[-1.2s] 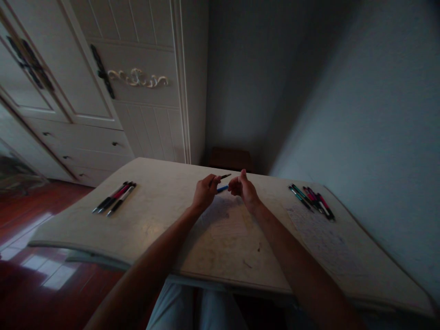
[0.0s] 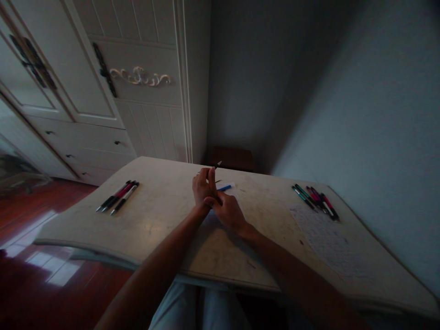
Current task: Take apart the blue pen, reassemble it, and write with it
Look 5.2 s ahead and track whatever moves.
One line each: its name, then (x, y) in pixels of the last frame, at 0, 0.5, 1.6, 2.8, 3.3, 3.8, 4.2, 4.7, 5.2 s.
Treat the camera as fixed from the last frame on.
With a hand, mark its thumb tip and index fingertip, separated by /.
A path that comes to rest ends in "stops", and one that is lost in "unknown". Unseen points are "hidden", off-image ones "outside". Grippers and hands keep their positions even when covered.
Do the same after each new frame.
black pen grip section: (217, 166) (219, 168) (220, 170) (232, 179) (236, 185) stops
left hand: (212, 169)/(214, 176) (215, 170)/(214, 178) (218, 173)/(214, 182) (227, 183)/(229, 178) (231, 187)/(236, 185) (233, 186)/(229, 185) (231, 184)/(227, 192) (234, 186)/(230, 183) (231, 182)/(226, 185)
right hand: (205, 198)/(208, 200) (205, 199)/(211, 206) (207, 206)/(214, 217) (243, 171)/(240, 191) (239, 175)/(242, 190) stops

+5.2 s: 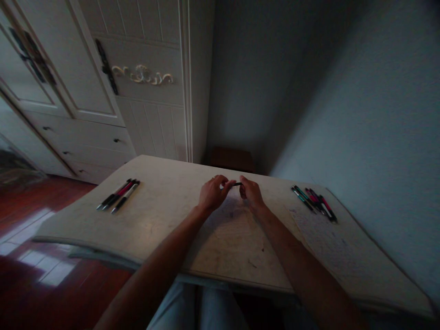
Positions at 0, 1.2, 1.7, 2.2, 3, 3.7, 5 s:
black pen grip section: (236, 184) (233, 196) stops
left hand: (233, 182)/(227, 185) (231, 197)/(230, 196) (219, 177)/(219, 176) (191, 177)/(194, 173) (211, 186)/(219, 186) (212, 181)/(215, 183) (203, 186)/(206, 181)
right hand: (240, 176)/(244, 189) (247, 188)/(244, 186) (252, 178)/(248, 177) (270, 173)/(266, 183) (265, 176)/(263, 184) (262, 176)/(261, 185) (258, 175)/(257, 185)

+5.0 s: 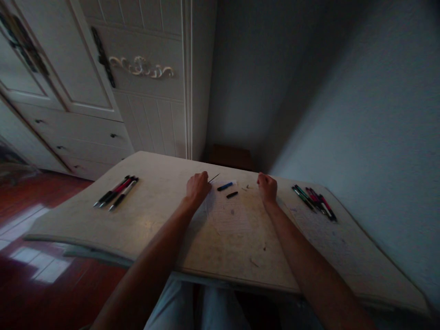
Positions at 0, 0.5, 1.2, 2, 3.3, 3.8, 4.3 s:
blue pen barrel: (225, 186) (225, 186) (225, 186) (225, 186) (222, 168) (228, 179) (228, 177)
thin ink refill: (213, 178) (232, 177) (236, 176) (234, 177) (251, 171) (250, 173) (248, 174)
left hand: (204, 184)/(206, 179) (224, 185)/(226, 180) (225, 181)/(227, 177) (226, 180)/(224, 175) (220, 175)/(217, 174) (222, 182)/(221, 179) (222, 180)/(220, 178)
right hand: (260, 174)/(258, 183) (242, 175)/(237, 174) (252, 168)/(245, 172) (247, 172)/(240, 175) (261, 167)/(257, 171) (259, 168)/(255, 172) (257, 168)/(254, 173)

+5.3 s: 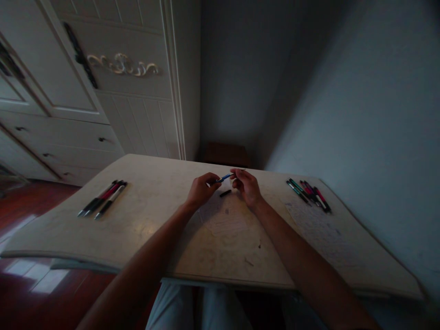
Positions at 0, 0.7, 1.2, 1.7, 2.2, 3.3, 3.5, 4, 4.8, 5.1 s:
blue pen barrel: (221, 180) (218, 184) (210, 180) (207, 181) (208, 182) (215, 183) (215, 183) (208, 177) stops
black pen grip section: (225, 192) (225, 192) (225, 192) (225, 192) (225, 192) (225, 192) (225, 192) (224, 192) (233, 177) (232, 178)
thin ink refill: (234, 173) (231, 175) (221, 175) (218, 180) (220, 180) (223, 182) (226, 181) (217, 171) (216, 178) (217, 178)
left hand: (220, 184)/(219, 181) (224, 188)/(226, 184) (213, 182)/(215, 180) (208, 182)/(212, 180) (208, 183)/(213, 180) (218, 185)/(221, 183) (218, 184)/(221, 181) (211, 178)/(213, 174) (205, 179)/(209, 177) (206, 179)/(210, 177)
right hand: (237, 170)/(232, 171) (225, 178)/(221, 179) (242, 177)/(242, 176) (237, 187)/(236, 189) (232, 180)/(232, 181) (224, 186)/(222, 180) (222, 188)/(227, 170) (225, 192)/(226, 189) (234, 180)/(233, 178) (233, 180)/(232, 179)

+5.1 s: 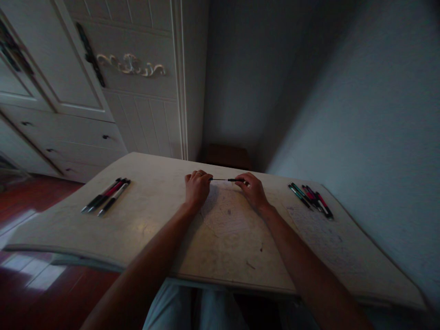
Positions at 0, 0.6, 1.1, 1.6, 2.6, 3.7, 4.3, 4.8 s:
blue pen barrel: (209, 179) (219, 182) (220, 183) (219, 183) (218, 183) (221, 175) stops
left hand: (209, 180)/(213, 178) (219, 184)/(222, 182) (219, 184)/(222, 183) (220, 184)/(223, 182) (224, 185)/(222, 183) (216, 173)/(213, 174) (222, 178)/(214, 169) (220, 179)/(216, 172)

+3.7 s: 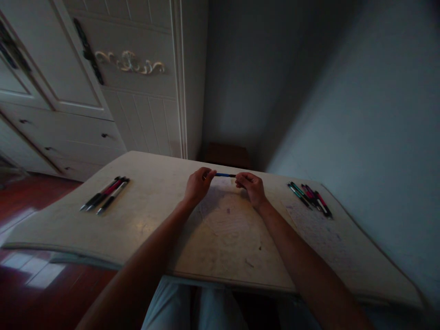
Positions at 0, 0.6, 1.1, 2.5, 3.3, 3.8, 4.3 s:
right hand: (237, 176)/(236, 177) (236, 176)/(236, 177) (239, 175)/(239, 177) (240, 173)/(241, 180) (239, 175)/(239, 179) (238, 174)/(238, 182) (260, 168)/(259, 169)

